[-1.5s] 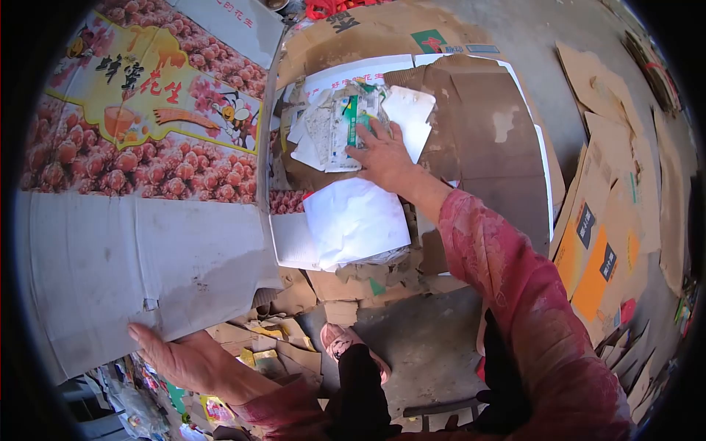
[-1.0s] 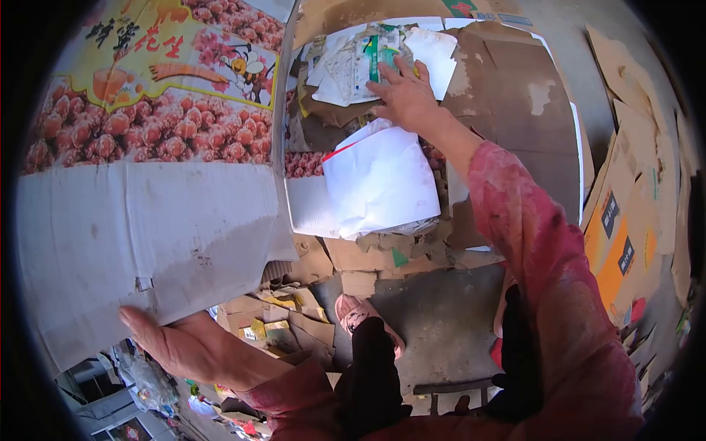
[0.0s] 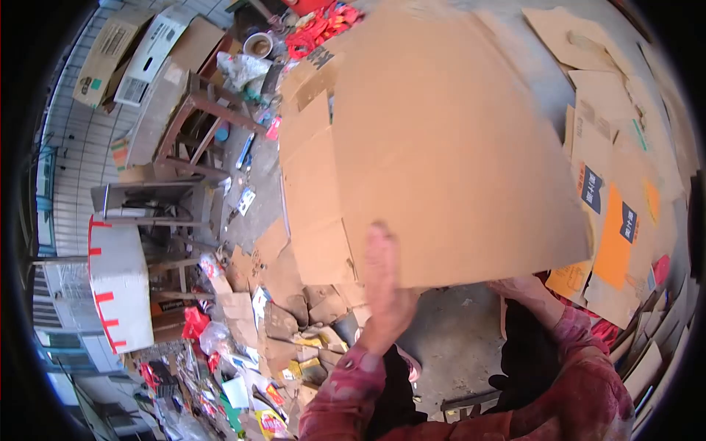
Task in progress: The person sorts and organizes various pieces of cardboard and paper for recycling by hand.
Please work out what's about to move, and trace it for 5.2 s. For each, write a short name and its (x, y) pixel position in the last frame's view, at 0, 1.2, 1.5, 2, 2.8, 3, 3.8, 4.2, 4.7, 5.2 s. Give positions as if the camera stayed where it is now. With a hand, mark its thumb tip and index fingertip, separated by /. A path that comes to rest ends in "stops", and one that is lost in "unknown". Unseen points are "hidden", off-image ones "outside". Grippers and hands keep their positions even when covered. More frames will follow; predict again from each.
large folded cardboard box with peanut print: (430, 160) (414, 157) (351, 208) stops
left hand: (417, 263)/(402, 237) (421, 259)/(409, 231) (313, 387)/(297, 375) outside outside outside outside outside outside outside
right hand: (475, 277)/(475, 252) (442, 235)/(431, 200) (535, 298)/(540, 277) (578, 328)/(582, 305) (581, 376)/(596, 334) outside outside outside stops

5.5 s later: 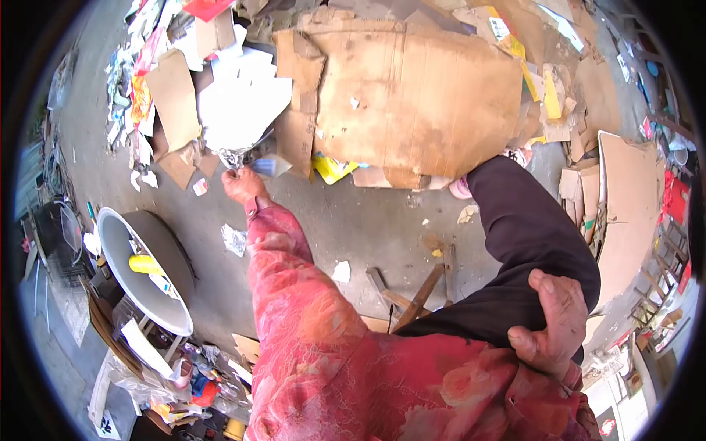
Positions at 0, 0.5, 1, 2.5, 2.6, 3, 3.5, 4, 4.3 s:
blue and white wrapper: hidden hidden hidden (632, 51) outside (202, 119) hidden hidden hidden
left hand: (243, 169)/(239, 168) (293, 113)/(260, 104) (284, 124)/(280, 121) unknown
right hand: (511, 333)/(546, 279) (513, 339)/(545, 290) (515, 336)/(541, 295) (569, 340)/(604, 323) (572, 338)/(607, 321) (568, 340)/(602, 322) (560, 335)/(588, 305) (561, 332)/(578, 303) (561, 329)/(581, 298)

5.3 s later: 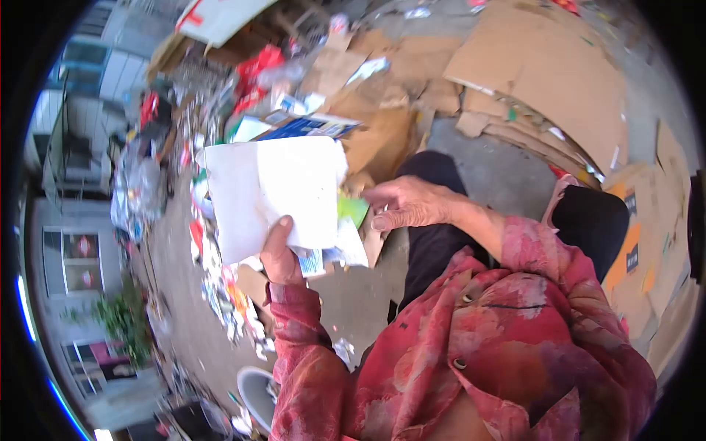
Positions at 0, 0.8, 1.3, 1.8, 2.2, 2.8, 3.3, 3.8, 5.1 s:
bunch of white paper sheets: (276, 196) (446, 117) (574, 76) (599, 99) (632, 148) (645, 157) (647, 170) (655, 137) (667, 220)
flattened blue and gold carton: (303, 127) (631, 98) (630, 136) (616, 129) (607, 125) (626, 170) (629, 177) (619, 143) (630, 207)
small silver-grey packet: hidden (468, 85) (474, 215) (474, 215) (474, 215) (474, 215) (487, 195) (503, 172) (646, 237)
left hand: (287, 223)/(282, 203) (462, 172)/(455, 131) (588, 117)/(567, 73) (598, 115)/(578, 80) (555, 129)/(537, 116) (480, 212)/(483, 201) (487, 193)/(484, 183) (499, 165)/(495, 163) (561, 135)/(563, 117)
right hand: (385, 226)/(368, 194) (639, 146)/(623, 115) (623, 142)/(595, 106) (600, 142)/(599, 121) (636, 147)/(637, 135) (660, 192)/(657, 182) (661, 202)/(657, 192) (652, 177)/(656, 175) (647, 242)/(650, 241)

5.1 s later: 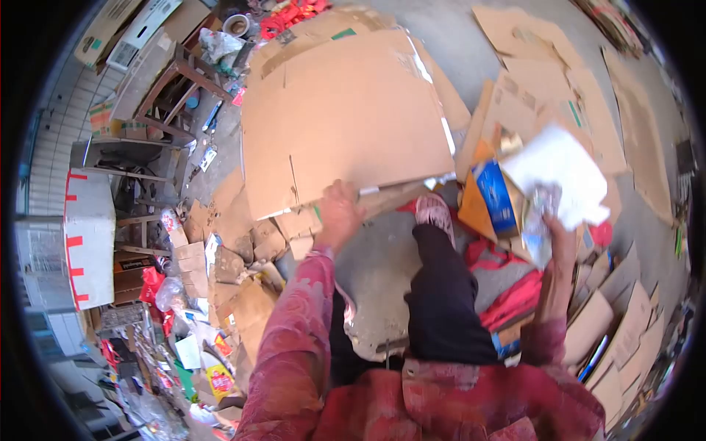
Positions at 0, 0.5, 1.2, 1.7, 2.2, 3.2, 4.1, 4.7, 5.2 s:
large folded cardboard box with peanut print: (344, 116) (322, 121) (164, 147) (167, 161) (176, 168) (357, 129) stops
bunch of white paper sheets: (557, 176) (544, 180) (407, 108) (277, 144) (257, 150) hidden hidden hidden hidden
flattened blue and gold carton: (496, 196) (488, 209) (369, 161) (281, 184) (272, 190) hidden hidden hidden hidden
small silver-grey packet: (543, 206) (540, 212) (411, 145) (283, 162) (263, 166) hidden hidden hidden hidden
left hand: (362, 208)/(350, 186) (364, 181)/(367, 159) (163, 193)/(171, 191) (156, 197)/(157, 201) (172, 195)/(164, 201) (372, 188)/(378, 166) (273, 211)/(286, 219) (312, 207)/(331, 222) (393, 172)/(410, 188)
right hand: (547, 216)/(553, 198) (541, 220)/(551, 205) (415, 154)/(426, 126) (287, 159)/(290, 150) (272, 167)/(280, 152) (462, 216)/(464, 215) (450, 208)/(448, 208) (508, 235)/(498, 242) (505, 261)/(528, 251)

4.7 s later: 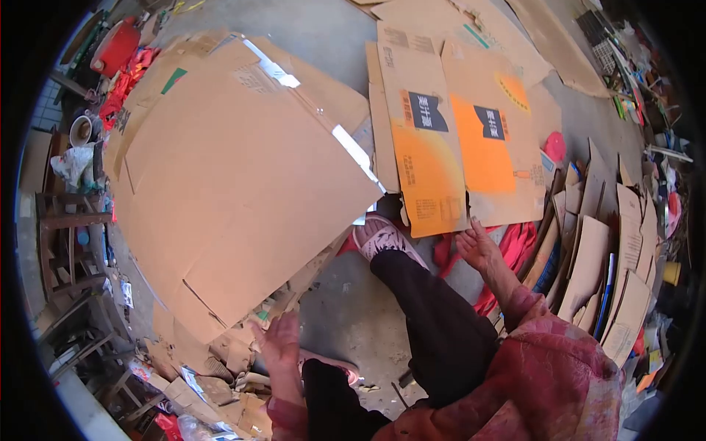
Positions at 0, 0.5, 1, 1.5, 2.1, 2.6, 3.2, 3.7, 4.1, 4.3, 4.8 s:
large folded cardboard box with peanut print: (243, 182) (243, 182) (238, 193) (215, 189) (165, 170) (169, 182) (175, 178) (181, 184) (180, 183) (180, 180) (176, 176)
flattened carton with orange print: (461, 127) (461, 127) (462, 135) (462, 121) (471, 132) (455, 139) (467, 140) (459, 136) (462, 132) (462, 130) (522, 133)
left hand: (247, 324)/(276, 315) (308, 242)/(337, 238) (297, 238)/(306, 225) (247, 268)/(253, 246) (154, 308)/(159, 284) (163, 297)/(167, 274) (170, 292)/(177, 274) (171, 293)/(178, 275) (169, 295)/(177, 279) (170, 295)/(177, 279) (164, 297)/(169, 285)
right hand: (474, 218)/(464, 227) (483, 245)/(503, 221) (484, 231)/(492, 197) (497, 223)/(499, 193) (490, 232)/(488, 207) (421, 240)/(428, 202) (447, 240)/(444, 210) (422, 242)/(421, 197) (447, 229)/(439, 199) (463, 219)/(454, 198) (613, 109)/(593, 92)

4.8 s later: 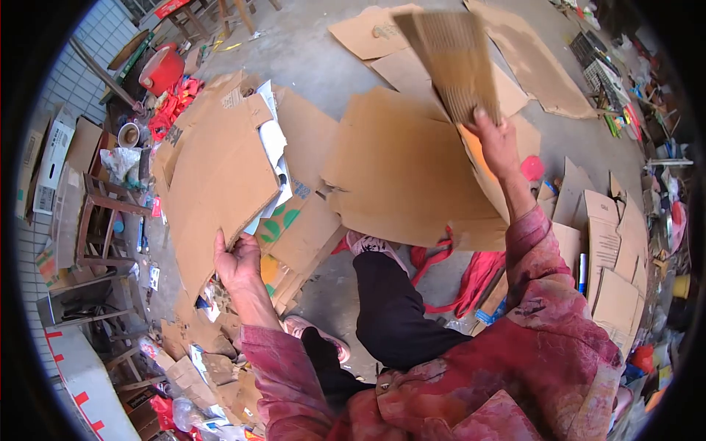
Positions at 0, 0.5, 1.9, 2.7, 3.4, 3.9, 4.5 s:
large folded cardboard box with peanut print: (221, 182) (220, 187) (173, 204) (175, 204) (177, 199) (166, 207) (165, 214)
flattened carton with orange print: (447, 149) (457, 151) (375, 104) (455, 204) (435, 210) (422, 195) (338, 116)
left hand: (216, 230)/(221, 224) (215, 232)/(221, 226) (171, 247)/(172, 238) (168, 254)/(167, 245) (174, 255)/(173, 248) (171, 261)/(171, 252) (170, 261)/(172, 254)
right hand: (479, 111)/(471, 106) (618, 117)/(604, 97) unknown

